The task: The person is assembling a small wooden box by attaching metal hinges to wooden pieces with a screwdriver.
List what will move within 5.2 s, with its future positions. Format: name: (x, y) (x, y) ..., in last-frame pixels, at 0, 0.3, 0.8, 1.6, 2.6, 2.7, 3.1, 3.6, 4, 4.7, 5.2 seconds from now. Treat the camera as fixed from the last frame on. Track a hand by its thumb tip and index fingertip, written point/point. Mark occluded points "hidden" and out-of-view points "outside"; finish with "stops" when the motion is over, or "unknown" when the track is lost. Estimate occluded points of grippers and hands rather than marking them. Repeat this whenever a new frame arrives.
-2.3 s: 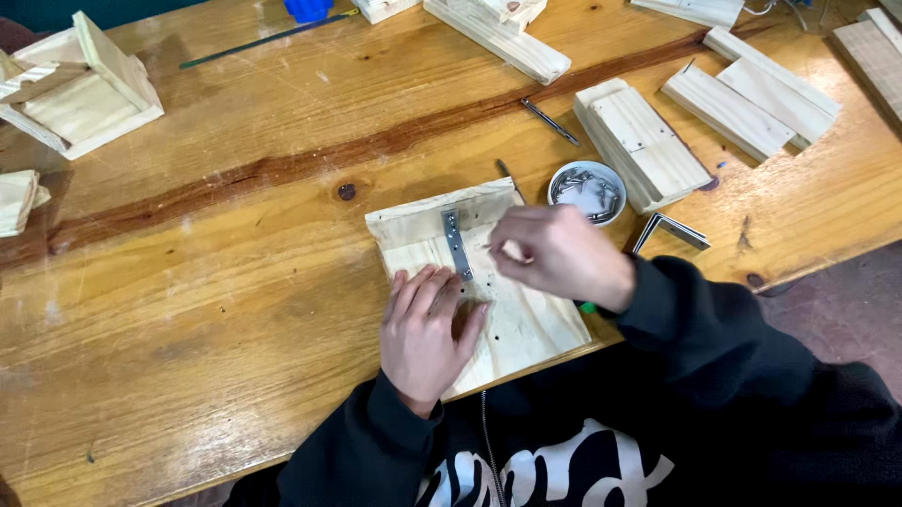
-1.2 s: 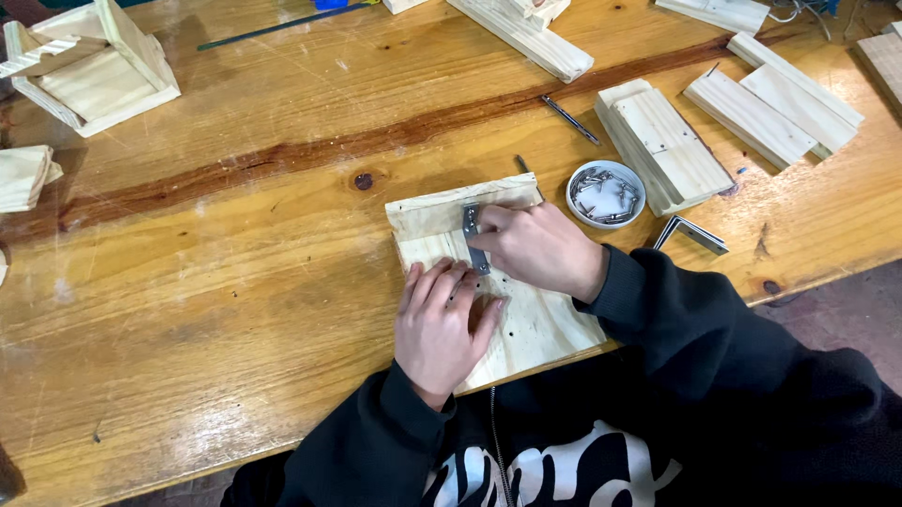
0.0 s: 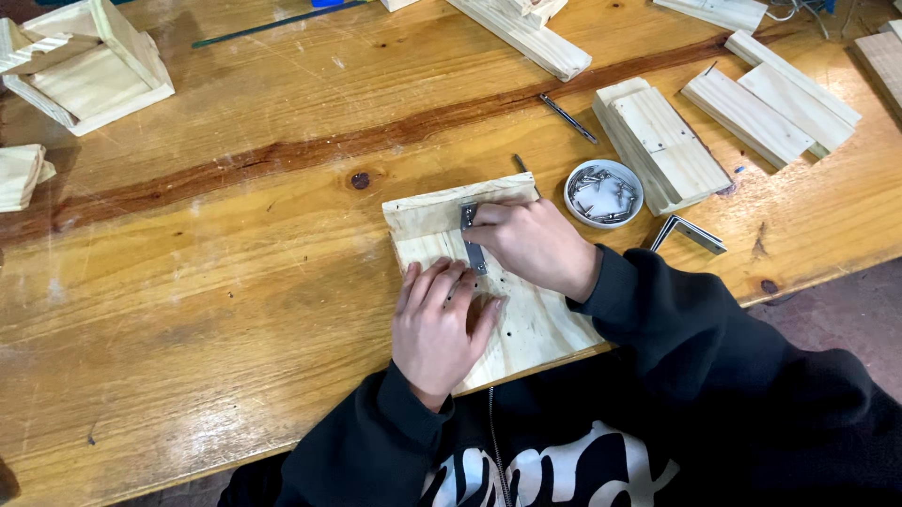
green and black screwdriver: (521, 165) (521, 165) (521, 165) (653, 185) (536, 165) (526, 162) (492, 147) (483, 153) (487, 155) (495, 154) (488, 160)
left hand: (501, 299)/(475, 273) (502, 299)/(476, 274) (504, 298)/(475, 272) (519, 302)/(470, 247) (516, 299)/(472, 247) (516, 299)/(472, 247) (509, 295)/(471, 252) (498, 291)/(468, 256) stops
right hand: (481, 231)/(478, 243) (472, 234)/(486, 243) (531, 246)/(547, 240) (677, 200)/(754, 163) (520, 168)/(582, 88) (514, 161)/(565, 77) (487, 124)/(502, 51) (466, 142)/(488, 62) (490, 134)/(504, 72) (509, 124)/(515, 62) (501, 136)/(501, 81)

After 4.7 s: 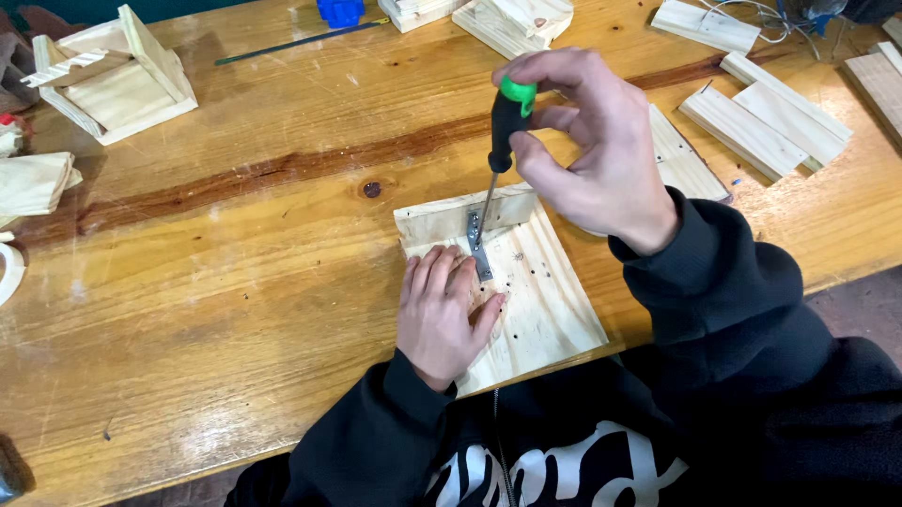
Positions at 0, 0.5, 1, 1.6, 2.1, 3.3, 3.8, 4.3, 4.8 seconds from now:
green and black screwdriver: (499, 162) (491, 168) (487, 171) (496, 166) (488, 179) (483, 183) stops
right hand: (512, 132)/(518, 76) (505, 142)/(505, 93) (494, 155)/(512, 106) (479, 159)/(523, 102) (503, 164)/(516, 116) (490, 177)/(507, 131) (471, 175)/(503, 134) (498, 178)/(504, 134) (488, 180)/(504, 135)

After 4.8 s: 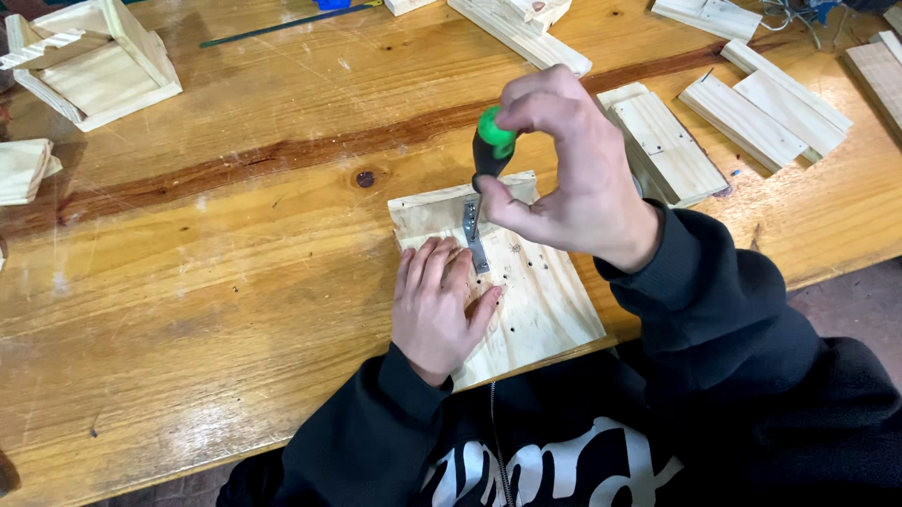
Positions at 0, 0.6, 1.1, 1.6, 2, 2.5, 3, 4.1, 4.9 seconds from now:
L-shaped wooden panel assembly with bracket: (493, 275) (493, 275) (493, 275) (496, 264) (491, 253) (470, 215) (450, 163) (446, 171) (446, 171)
green and black screwdriver: (483, 175) (489, 170) (688, 195) (596, 232) (591, 242) stops
small wooden block with pilot holes: (669, 145) (669, 145) (669, 145) (669, 145) (669, 145) (669, 145) (669, 145) (589, 254) (502, 294)
left hand: (497, 288)/(469, 253) (498, 287)/(468, 253) (502, 291)/(477, 258) (556, 382)/(516, 278) (541, 361)/(514, 267) (523, 305)/(485, 255) (489, 249)/(468, 212) (568, 276)/(527, 204) (505, 336)/(475, 290)
right hand: (486, 169)/(504, 121) (486, 166)/(516, 117) (688, 200)/(755, 176) (608, 261)/(635, 240) (596, 268)/(636, 267) (598, 266)/(621, 254) (601, 262)/(619, 253) (642, 291)/(671, 223) (681, 250)/(703, 234)

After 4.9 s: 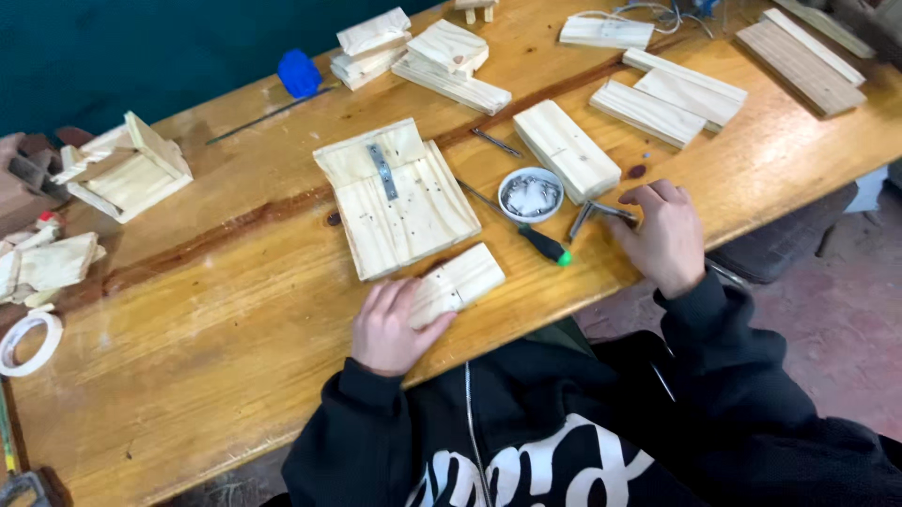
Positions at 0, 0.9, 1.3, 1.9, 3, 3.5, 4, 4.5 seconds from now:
small wooden block with pilot holes: (454, 286) (454, 303) (456, 301) (456, 304) (455, 306) (455, 307) (455, 308) (473, 302)
metal L-bracket: (603, 210) (645, 178) (490, 250) (469, 298) (472, 304) (468, 306) (468, 305) (484, 296)
left hand: (454, 318)/(422, 282) (445, 350)/(424, 325) (450, 349)/(447, 333) (450, 335)/(437, 313) (424, 305)/(427, 301) (428, 310)/(426, 300) (430, 312)/(429, 299) (453, 314)/(443, 293)
right hand: (610, 223)/(623, 204) (665, 201)/(663, 201) (517, 238)/(518, 228) (474, 306)/(459, 270) (464, 298)/(459, 280) (463, 301)/(458, 284) (466, 304)/(460, 285) (531, 200)/(527, 192)

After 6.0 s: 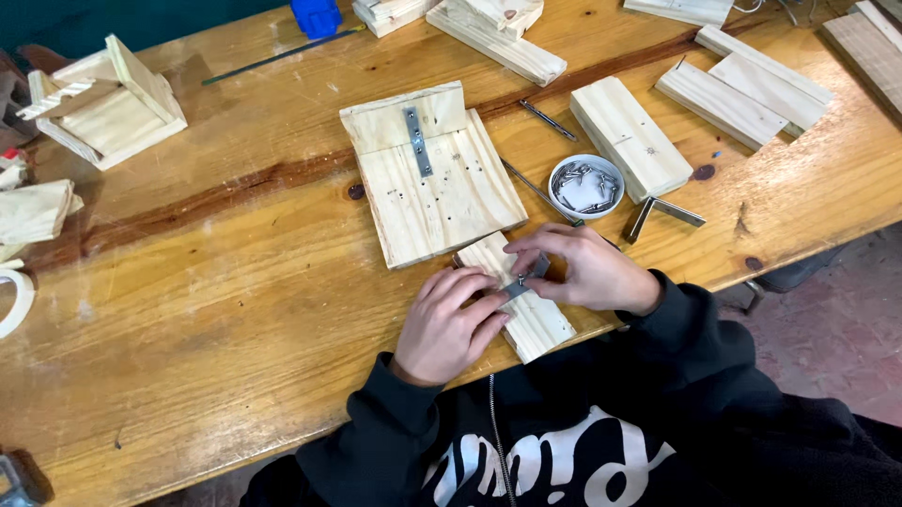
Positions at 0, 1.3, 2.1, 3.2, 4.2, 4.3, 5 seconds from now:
green and black screwdriver: (550, 201) (632, 180) (580, 220) (538, 208) (556, 208) (558, 209) (540, 230)
left hand: (508, 316)/(507, 299) (527, 288)/(523, 281) (531, 295)/(521, 288) (517, 288)/(514, 282) (516, 311)/(506, 286) stops
right hand: (527, 283)/(508, 256) (656, 160)/(739, 104) (577, 224)/(622, 139) (524, 212)/(545, 145) (535, 217)/(592, 145) (535, 220)/(594, 148) (558, 233)/(560, 180)

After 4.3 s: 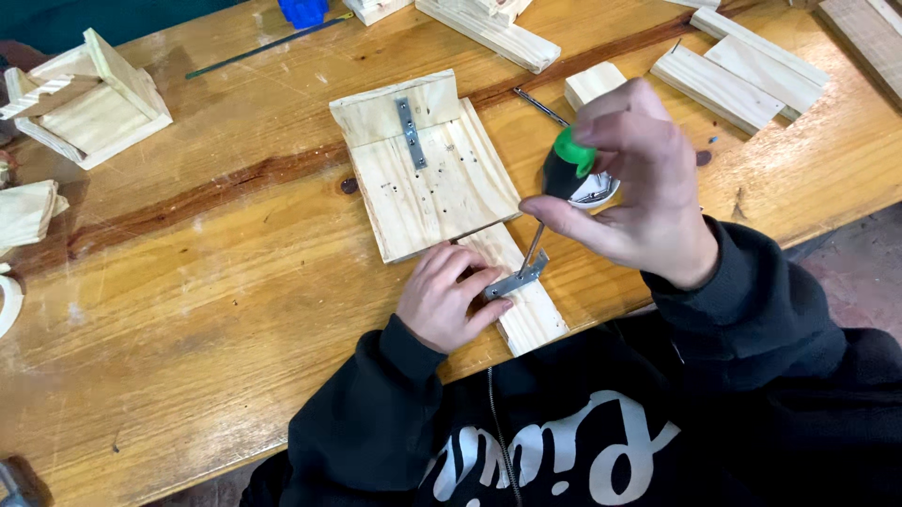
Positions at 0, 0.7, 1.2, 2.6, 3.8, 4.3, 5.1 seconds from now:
green and black screwdriver: (554, 193) (535, 215) (529, 205) (530, 214) (526, 210) (526, 207) (521, 224)
right hand: (530, 206)/(590, 128) (554, 218)/(555, 162) (539, 193)/(550, 131) (512, 217)/(536, 171) (509, 222)/(512, 163) (503, 214)/(517, 160) (528, 223)/(514, 167)

